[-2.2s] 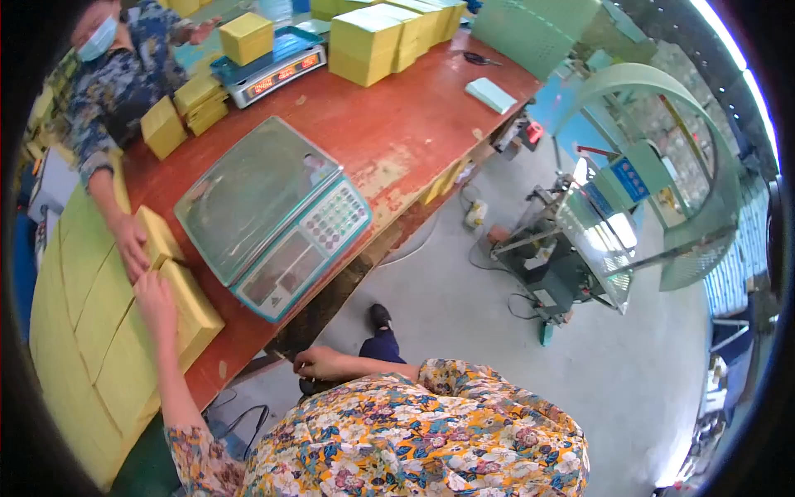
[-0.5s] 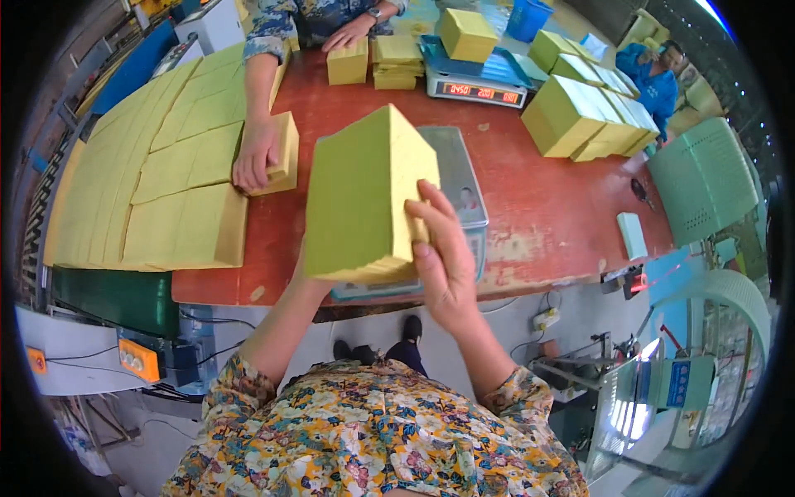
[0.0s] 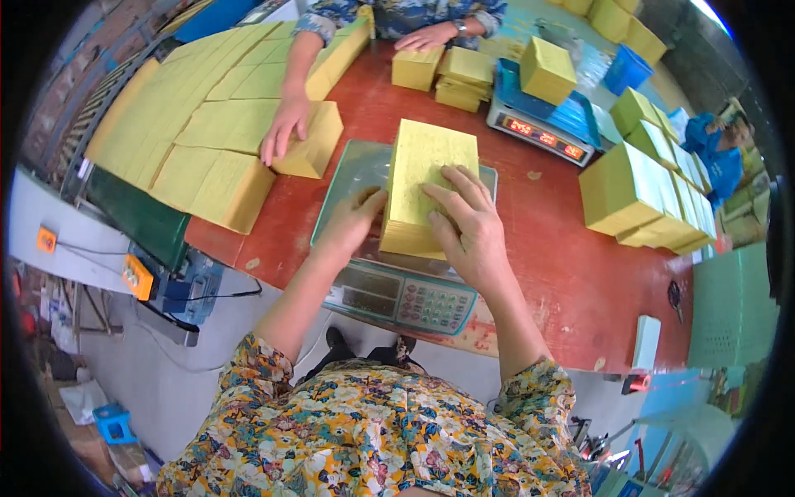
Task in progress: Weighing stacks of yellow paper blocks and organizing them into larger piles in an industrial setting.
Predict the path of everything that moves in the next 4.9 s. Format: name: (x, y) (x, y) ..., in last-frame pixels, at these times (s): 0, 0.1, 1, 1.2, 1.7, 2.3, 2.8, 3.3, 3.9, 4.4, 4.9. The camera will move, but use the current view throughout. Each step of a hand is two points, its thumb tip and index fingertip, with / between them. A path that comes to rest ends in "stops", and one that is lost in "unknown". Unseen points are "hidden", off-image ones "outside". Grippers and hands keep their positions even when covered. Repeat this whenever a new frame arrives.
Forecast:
yellow paper stack: (312, 140) (312, 140) (312, 140) (312, 140) (311, 134) (331, 116) (338, 123) (289, 197) (273, 263) (269, 278) (243, 297)
left hand: (382, 192)/(386, 186) (376, 199)/(361, 176) (315, 143)/(319, 151) (323, 148)/(323, 160) (309, 144)/(304, 157) (335, 126)/(321, 133) (355, 86)/(357, 77) (311, 158)/(310, 154) (235, 281)/(214, 259) (255, 294)/(258, 279) (230, 296)/(249, 279)
right hand: (438, 219)/(433, 191) (440, 212)/(436, 184) (493, 249)/(499, 216) (432, 280)/(442, 243) (385, 301)/(387, 271) (370, 306)/(365, 278) (344, 338)/(338, 324) (306, 340)/(300, 328) (303, 301)/(292, 294) (303, 317)/(295, 307) (308, 335)/(304, 335)

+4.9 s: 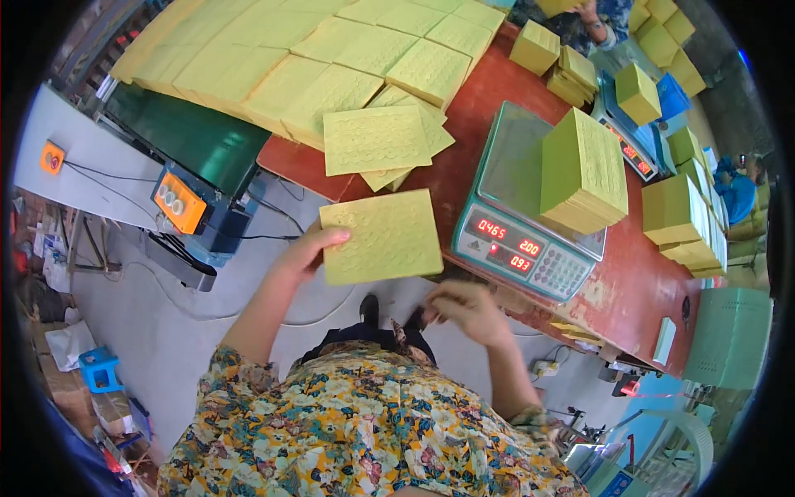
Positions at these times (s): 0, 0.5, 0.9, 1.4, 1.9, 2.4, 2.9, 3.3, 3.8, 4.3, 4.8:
yellow paper stack: (583, 173) (583, 173) (583, 173) (583, 173) (583, 173) (583, 173) (583, 173) (583, 173) (583, 173) (584, 208) (605, 207)
yellow paper stack: (380, 236) (320, 263) (318, 273) (328, 269) (414, 303) (559, 287) (640, 136) (621, 140) (627, 148) (598, 150) (593, 153)
loose yellow paper sheets: (376, 139) (385, 139) (403, 137) (394, 126) (392, 125) (392, 125) hidden hidden hidden hidden hidden
left hand: (344, 233)/(355, 216) (264, 252)/(290, 240) (259, 260)/(288, 243) (267, 253)/(296, 238) (416, 263)/(434, 233) (543, 300)/(514, 250) (656, 107)/(618, 108) (634, 109)/(600, 115) (635, 114)/(601, 118) (569, 105)/(564, 112) (534, 95)/(531, 96)
right hand: (440, 289)/(430, 288) (443, 151)/(439, 160) (461, 131)/(464, 134) (442, 106)/(446, 99) (448, 278)/(410, 276) (574, 282)/(549, 259) (660, 140)/(640, 130) (638, 145)/(622, 143) (644, 159)/(627, 153) (636, 163)/(618, 151) (644, 221)/(635, 205)

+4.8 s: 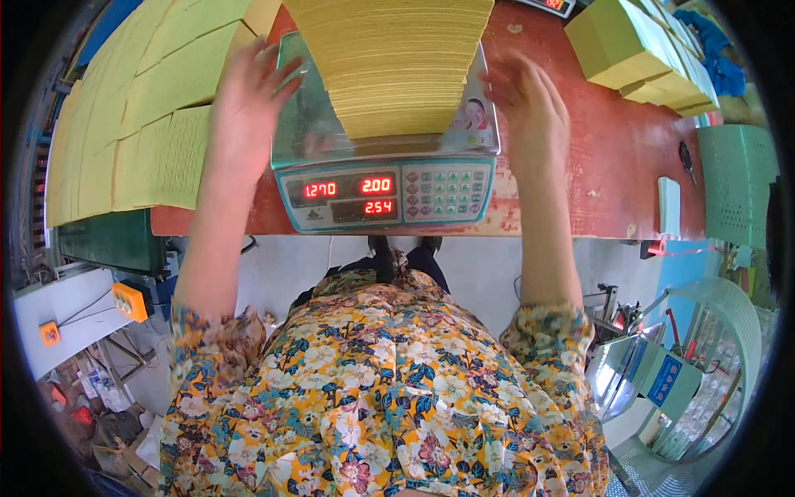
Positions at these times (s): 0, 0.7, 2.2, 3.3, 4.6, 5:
yellow paper stack: (395, 102) (395, 102) (395, 102) (395, 102) (395, 102) (453, 147)
yellow paper stack: (391, 31) (391, 31) (391, 31) (391, 31) (371, 6) (444, 38)
thin bundle of yellow sheets: hidden hidden hidden (556, 174) (572, 182) (572, 182)
left hand: (240, 52)/(272, 36) outside outside (439, 211)/(445, 162) (296, 20)/(324, 14) (357, 53)/(388, 56)
right hand: (529, 73)/(509, 57) (531, 211)/(525, 201) (521, 209)/(515, 203) (565, 197)/(565, 174) (475, 32)/(467, 22) (506, 67)/(497, 52)

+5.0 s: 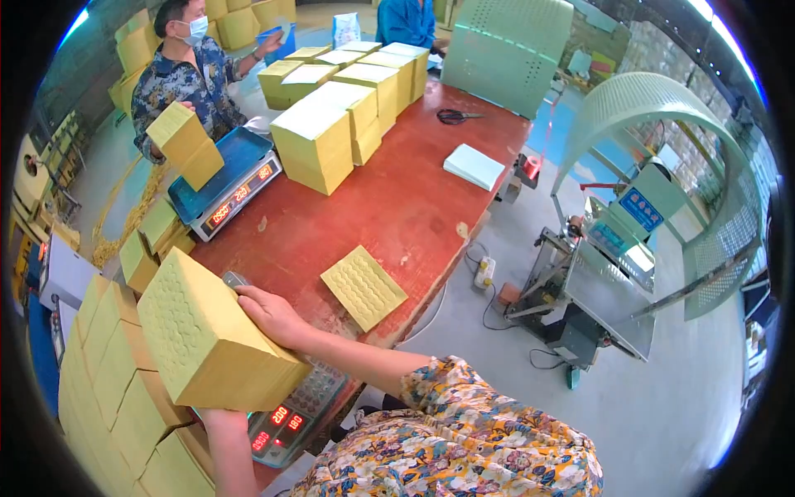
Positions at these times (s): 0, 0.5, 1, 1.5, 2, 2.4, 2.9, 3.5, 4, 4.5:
yellow paper stack: (267, 370) (272, 367) (303, 320) (416, 219) (423, 199) (425, 169) (419, 167) (412, 165) (451, 170) (457, 159)
yellow paper stack: (201, 329) (209, 329) (238, 310) (362, 200) (379, 180) (378, 152) (355, 131) (357, 114) (387, 134) (401, 142)
black-handled scissors: (456, 117) (456, 117) (456, 117) (456, 117) (458, 118) (471, 127) (488, 146) (487, 294) hidden hidden
left hand: (187, 366)/(204, 347) (156, 335)/(188, 324) (196, 314)/(223, 303) (359, 184)/(362, 196) (371, 175)/(370, 184) (378, 136)/(374, 151) (375, 106)/(370, 125) (380, 101)/(356, 122) (411, 112)/(400, 126) (412, 112)/(399, 132)
right hand: (242, 300)/(238, 287) (297, 327)/(301, 325) (316, 305)/(305, 312) (412, 201)/(405, 210) (440, 123)/(444, 123) (471, 137)/(472, 136) (494, 154)/(493, 152) (492, 297)/(486, 292) (434, 257)/(433, 250) (510, 222)/(503, 208)

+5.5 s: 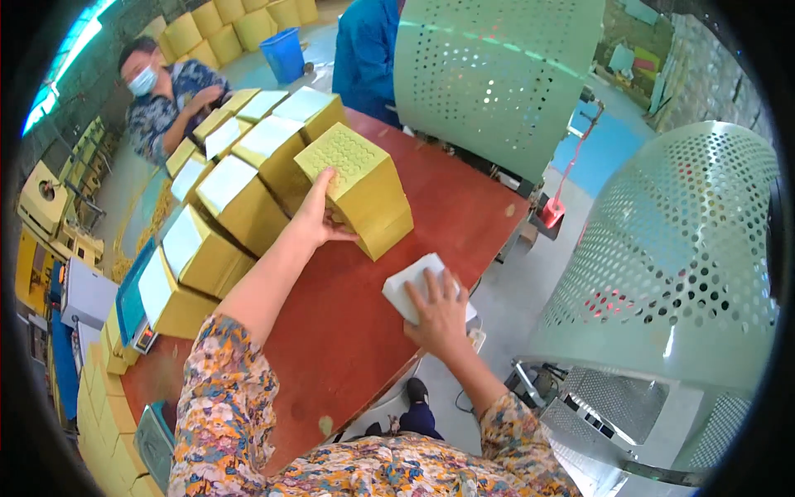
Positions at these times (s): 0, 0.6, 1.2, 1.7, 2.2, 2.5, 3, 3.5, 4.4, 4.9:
yellow paper stack: (379, 224) (426, 166) hidden hidden hidden hidden hidden hidden (432, 96) (432, 96)
yellow paper stack: (352, 176) (407, 149) hidden hidden hidden hidden hidden hidden (386, 66) (386, 66)
stack of white paper: (425, 292) (432, 293) (446, 320) (399, 428) (389, 449) (380, 448) (387, 438) (467, 263) hidden hidden
left hand: (332, 168)/(348, 190) (389, 119)/(386, 136) (421, 315)/(423, 281) (378, 417)/(387, 405) (381, 438)/(379, 430) (372, 440)/(369, 435) (370, 446)/(365, 435) outside outside (145, 478)/(136, 470)
right hand: (410, 324)/(409, 287) (414, 325)/(419, 284) (463, 340)/(459, 328) (417, 448)/(423, 435) (399, 448)/(410, 435) (390, 450)/(400, 432) (397, 443)/(401, 431) (456, 273)/(460, 261) (342, 476)/(333, 469) outside

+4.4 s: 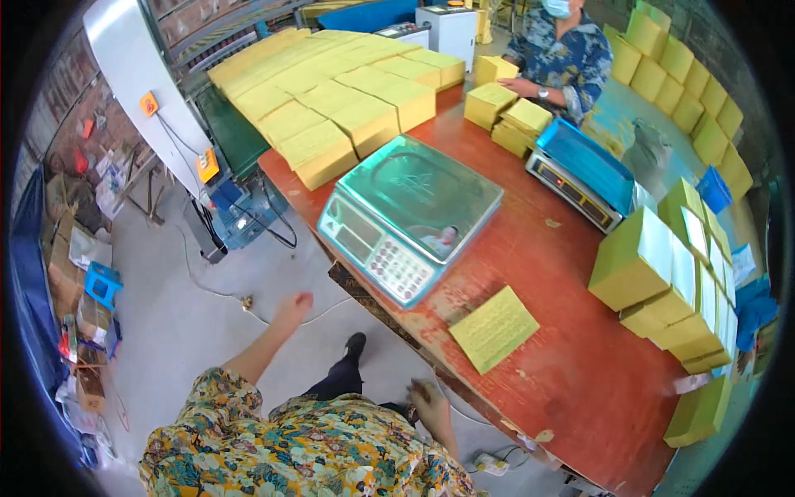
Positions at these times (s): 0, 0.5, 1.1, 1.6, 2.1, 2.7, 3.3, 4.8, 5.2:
yellow paper stack: (319, 154) (326, 154) (309, 196) (302, 192) (313, 181) (423, 151) (441, 164) (434, 169) (434, 169)
yellow paper stack: (368, 124) (368, 124) (368, 124) (368, 124) (368, 124) (368, 124) (368, 124) (327, 206) (299, 207)
left hand: (309, 301)/(308, 296) (328, 141)/(333, 129) (289, 202)/(300, 163) (272, 200)/(282, 162) (293, 210)/(300, 196) (406, 141)/(436, 155) (386, 166)/(391, 162) (284, 201)/(304, 212) (268, 194)/(286, 190)
right hand: (412, 395)/(414, 384) (299, 283)/(299, 270) (300, 233)/(301, 223) (299, 208)/(313, 198) (308, 209)/(332, 181) (412, 160)/(424, 142) (472, 185)/(482, 164) (317, 186)/(335, 178) (295, 199)/(315, 196)

